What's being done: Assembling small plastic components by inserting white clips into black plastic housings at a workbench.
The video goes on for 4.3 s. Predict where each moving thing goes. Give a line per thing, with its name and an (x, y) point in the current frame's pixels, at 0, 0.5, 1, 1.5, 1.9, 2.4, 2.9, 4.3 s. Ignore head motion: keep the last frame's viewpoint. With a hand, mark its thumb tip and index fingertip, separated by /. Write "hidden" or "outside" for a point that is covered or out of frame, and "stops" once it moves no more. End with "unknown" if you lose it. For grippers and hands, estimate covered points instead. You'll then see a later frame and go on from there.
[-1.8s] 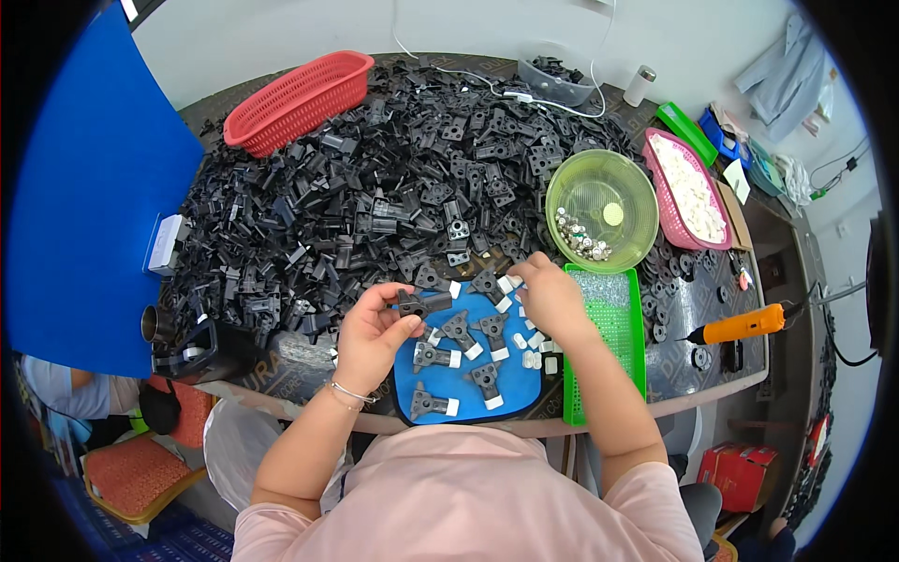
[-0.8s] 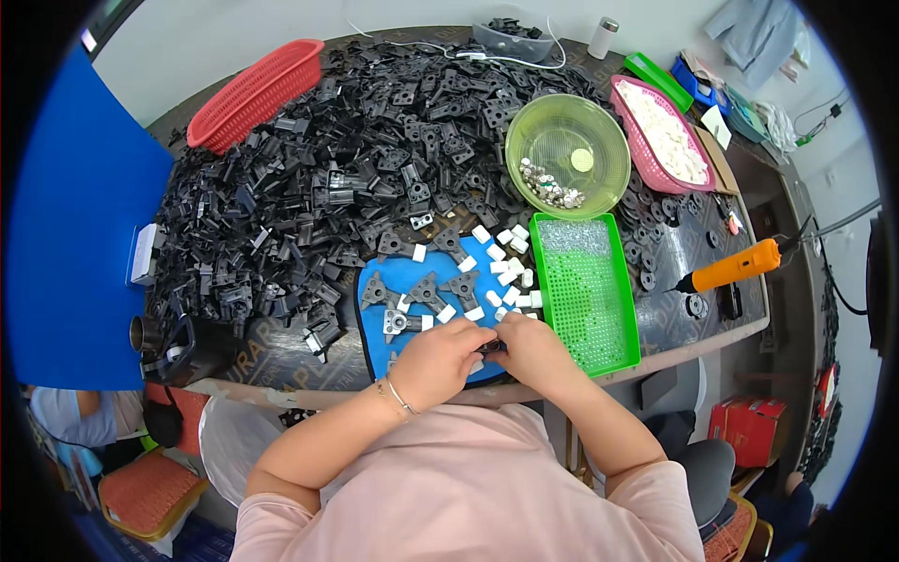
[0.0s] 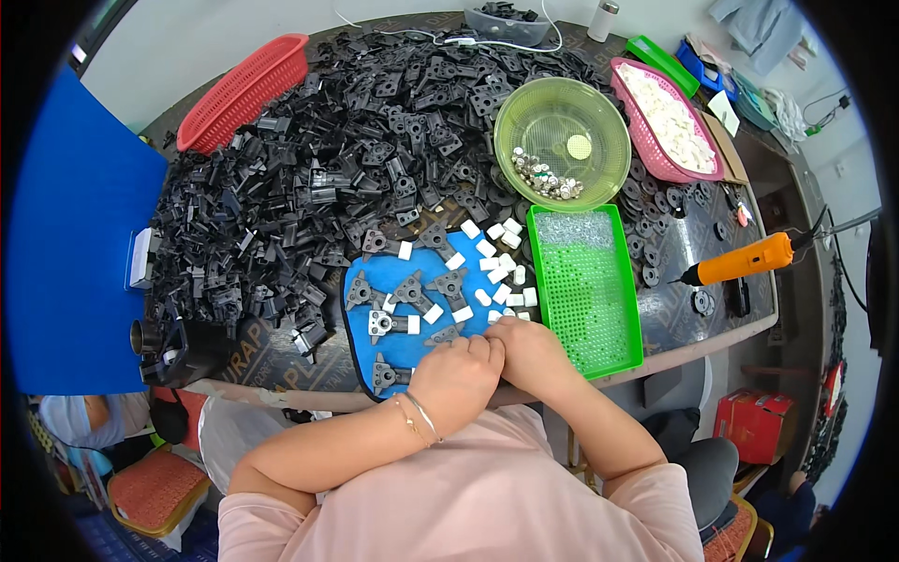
black plastic housing: (448, 337) (492, 353) (489, 352) (485, 344) stops
green rectangular tray: (584, 291) (602, 280) stops
black plastic housing: hidden hidden hidden hidden hidden (346, 202) (334, 224) (375, 267)
black plate with holes: hidden hidden hidden hidden (417, 207) (431, 199) (419, 210) (392, 244)
left hand: (482, 372)/(488, 350) (486, 359)/(486, 339) (488, 346)/(482, 334) (379, 271)/(377, 248) (398, 281)/(403, 252) (377, 244)/(365, 219) (327, 245)/(324, 238) (368, 284)/(367, 258)
right hand: (495, 348)/(492, 344) (522, 363)/(522, 334) (504, 320)/(487, 301) (516, 293)/(493, 267) (420, 222)/(418, 203) (430, 207)/(437, 194) (439, 220)/(432, 218) (408, 262)/(395, 254)

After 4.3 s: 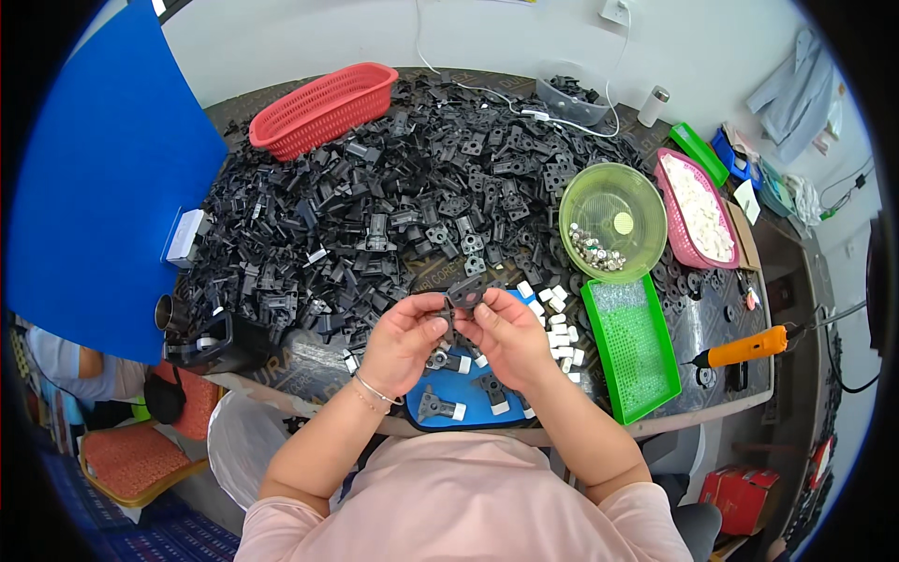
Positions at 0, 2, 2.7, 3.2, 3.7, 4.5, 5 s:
black plastic housing: (447, 308) (461, 327) (490, 336) (523, 354) (498, 334) (537, 338) (538, 341)
black plate with holes: (469, 291) (460, 324) (489, 333) (492, 332) (496, 331) (538, 335) (538, 338)
white clip: hidden (524, 298) (510, 354) hidden hidden hidden hidden
left hand: (438, 322)/(440, 299) (450, 337)/(448, 318) (476, 347)/(481, 324) (517, 360)/(530, 345) (527, 367)/(536, 357) (525, 345)/(530, 327) (396, 255)/(369, 237)
right hand: (480, 309)/(470, 301) (511, 323)/(509, 309) (530, 359)/(528, 345) (528, 366)/(531, 348) (538, 358)/(534, 341) (561, 323)/(560, 305) (465, 262)/(479, 243)

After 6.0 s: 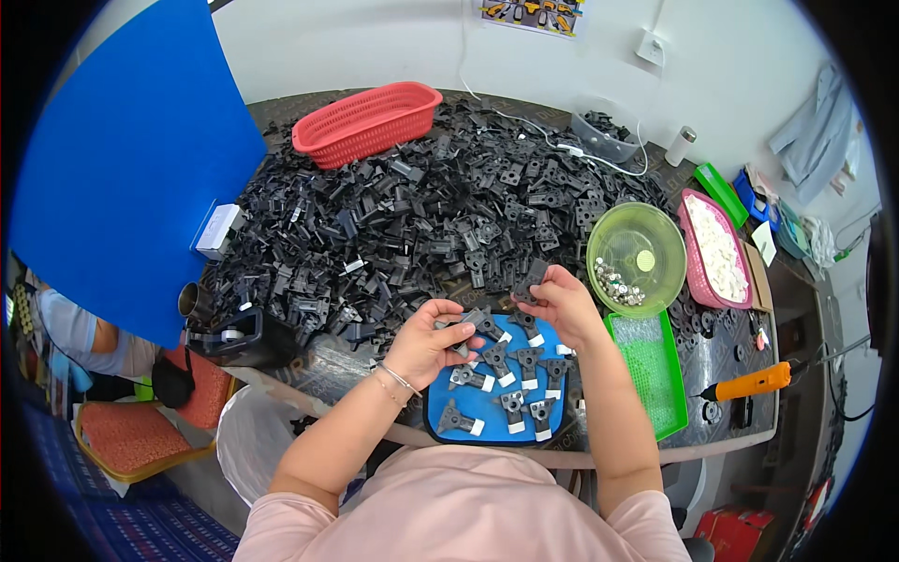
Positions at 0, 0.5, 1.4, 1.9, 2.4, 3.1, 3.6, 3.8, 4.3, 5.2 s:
black plastic housing: (461, 322) (487, 337) (504, 359) (527, 336) (542, 329) (550, 334) (555, 338) (555, 335) (560, 329) (560, 329)
black plate with holes: (531, 280) (495, 323) (501, 356) (524, 333) (539, 326) hidden hidden hidden (560, 326) (560, 326)
left hand: (466, 329)/(462, 310) (474, 341)/(486, 315) (491, 365)/(501, 345) (512, 349)/(522, 325) (532, 337)/(541, 318) (558, 346)/(568, 341) (556, 337)/(560, 323) (552, 335)/(561, 316) (505, 418)/(517, 397) (446, 355)/(462, 333)
right hand: (530, 288)/(529, 271) (512, 317)/(515, 307) (514, 366)/(518, 360) (566, 354)/(566, 342) (559, 343)/(562, 337) (562, 346)/(568, 327) (556, 405)/(571, 386) (548, 408)/(561, 391) (540, 422)/(547, 396) (502, 386)/(511, 367)

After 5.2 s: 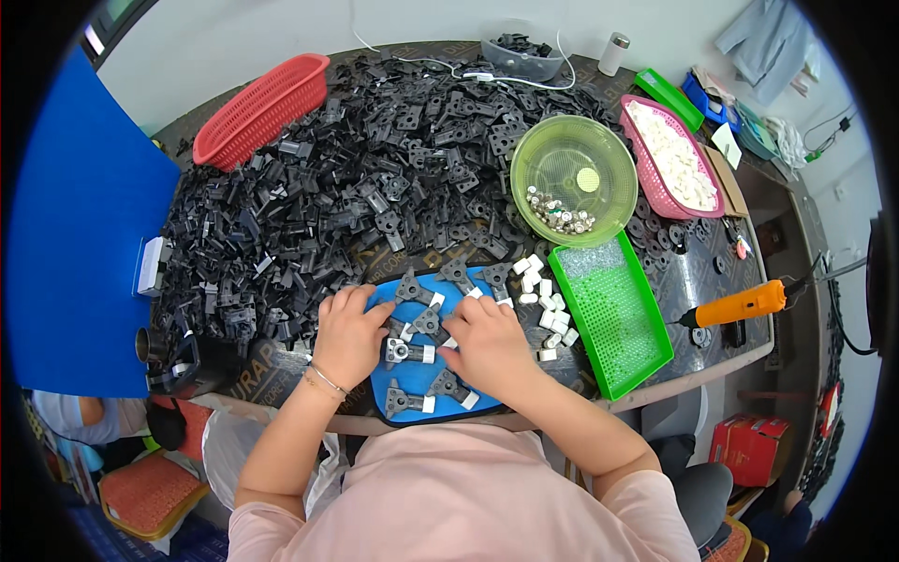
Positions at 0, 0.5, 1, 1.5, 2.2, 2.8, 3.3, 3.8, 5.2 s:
handful of small metal nuts: hidden hidden (565, 220) (571, 212) (415, 357) (386, 361) (384, 362) hidden hidden
left hand: (380, 334)/(390, 306) (390, 342)/(392, 315) (399, 380)/(401, 349) (387, 358)/(381, 332) (395, 319)/(438, 329) (377, 340)/(400, 341) (375, 341)/(396, 343) unknown
right hand: (448, 354)/(452, 331) (449, 350)/(457, 331) (570, 231)/(571, 216) (576, 212)/(577, 204) (429, 360)/(420, 350) (480, 322)/(475, 311) (483, 321)/(474, 294) (482, 313)/(478, 278) (472, 272)/(465, 241)

